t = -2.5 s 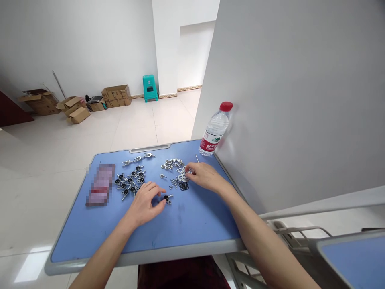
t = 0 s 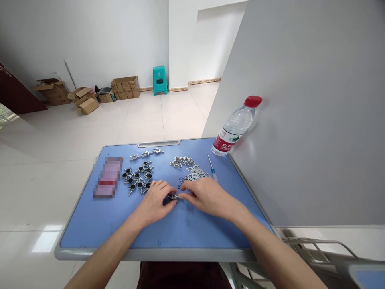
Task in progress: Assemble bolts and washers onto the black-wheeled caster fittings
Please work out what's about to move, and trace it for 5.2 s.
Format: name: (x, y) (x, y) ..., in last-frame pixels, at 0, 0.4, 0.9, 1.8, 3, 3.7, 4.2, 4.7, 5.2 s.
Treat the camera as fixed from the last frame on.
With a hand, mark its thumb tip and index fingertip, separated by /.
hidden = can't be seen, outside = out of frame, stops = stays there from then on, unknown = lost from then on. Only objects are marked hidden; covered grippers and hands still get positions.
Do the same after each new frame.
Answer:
black rubber gasket: hidden hidden (193, 184) (200, 183) (181, 194) (177, 193) hidden hidden hidden
right hand: (183, 192)/(186, 193) (204, 180)/(202, 185) (198, 185)/(197, 187) (208, 184)/(203, 188) (188, 194)/(184, 200) (182, 194)/(181, 198) (189, 183)/(182, 181) (189, 183)/(181, 177) (194, 170)/(189, 167)

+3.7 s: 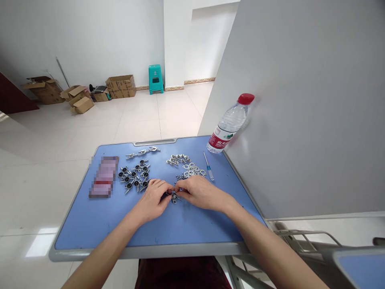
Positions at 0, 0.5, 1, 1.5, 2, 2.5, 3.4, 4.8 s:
flat silver washer plate: hidden hidden hidden hidden hidden (193, 168) (168, 187) (181, 201)
left hand: (169, 195)/(174, 196) (174, 198)/(176, 197) (173, 199)/(175, 197) (169, 198)/(174, 196) (163, 191)/(170, 192) (164, 192)/(170, 194) (167, 186)/(166, 194) (168, 199)/(176, 198)
right hand: (179, 191)/(178, 196) (186, 181)/(178, 179) (185, 180)/(178, 175) (190, 168)/(185, 164) (202, 160)/(198, 163) (194, 172)/(189, 167) (171, 186)/(166, 189) (187, 203)/(184, 206)

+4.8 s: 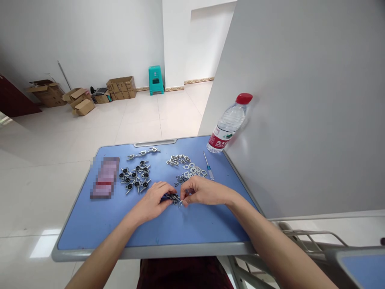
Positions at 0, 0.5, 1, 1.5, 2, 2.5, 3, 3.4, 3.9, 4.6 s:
small clear-handled screwdriver: hidden hidden hidden hidden hidden hidden hidden hidden (186, 202) (198, 179)
flat silver washer plate: (181, 201) (177, 199) (175, 197) (177, 196) (174, 200) stops
right hand: (187, 203)/(184, 206) (181, 197)/(180, 201) (181, 192)/(183, 198) (186, 198)/(185, 199) (184, 203)/(184, 204) (184, 203)/(185, 205) (186, 204)/(185, 207) (186, 205)/(188, 205) (186, 206)/(187, 207) (193, 181)/(192, 185)

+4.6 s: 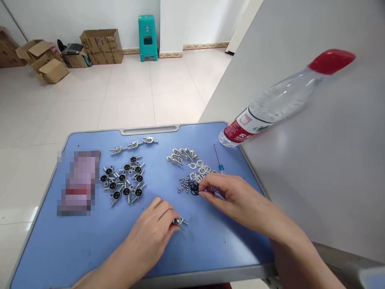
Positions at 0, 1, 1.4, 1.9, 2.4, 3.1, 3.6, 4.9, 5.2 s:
small clear-handled screwdriver: (212, 189) (200, 197) (196, 212) (193, 209) (194, 207) (193, 206) (198, 197) (193, 208) (190, 221)
right hand: (204, 191)/(202, 198) (194, 199)/(189, 202) (185, 214)/(185, 223) (184, 219)/(184, 225) (185, 216)/(184, 222) (186, 217)/(185, 225) (186, 205)/(185, 207) (188, 213)/(185, 223) (188, 217)/(182, 225)

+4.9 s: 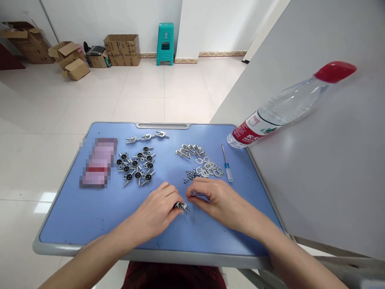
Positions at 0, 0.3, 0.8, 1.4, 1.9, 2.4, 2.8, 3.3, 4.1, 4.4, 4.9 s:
small clear-handled screwdriver: (197, 193) (194, 205) (194, 207) (200, 200) (199, 201) (200, 203) (197, 204) (197, 208) (198, 203) (193, 203) (190, 211)
right hand: (192, 197)/(189, 205) (192, 201)/(186, 208) (192, 202)/(186, 209) (188, 201)/(187, 206) (190, 202)/(187, 208) (191, 203)/(188, 209) (191, 202)/(187, 209) (192, 204)/(186, 210) (190, 203)/(188, 210) (195, 201)/(188, 209) (196, 204)/(185, 212)

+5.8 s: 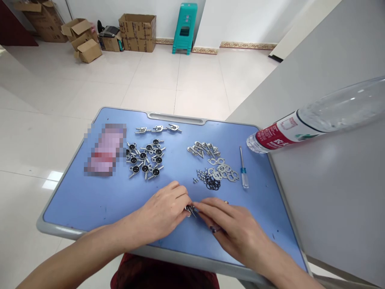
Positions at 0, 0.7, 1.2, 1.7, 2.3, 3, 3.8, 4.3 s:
small clear-handled screwdriver: (208, 222) (230, 196) (224, 197) (225, 205) (223, 206) (215, 210) (205, 212) (207, 211)
right hand: (212, 214)/(194, 208) (226, 191)/(218, 189) (224, 196)/(214, 193) (224, 207)/(220, 206) (222, 209)/(216, 207) (216, 214)/(210, 212) (210, 217)/(205, 216) (213, 217)/(208, 214)

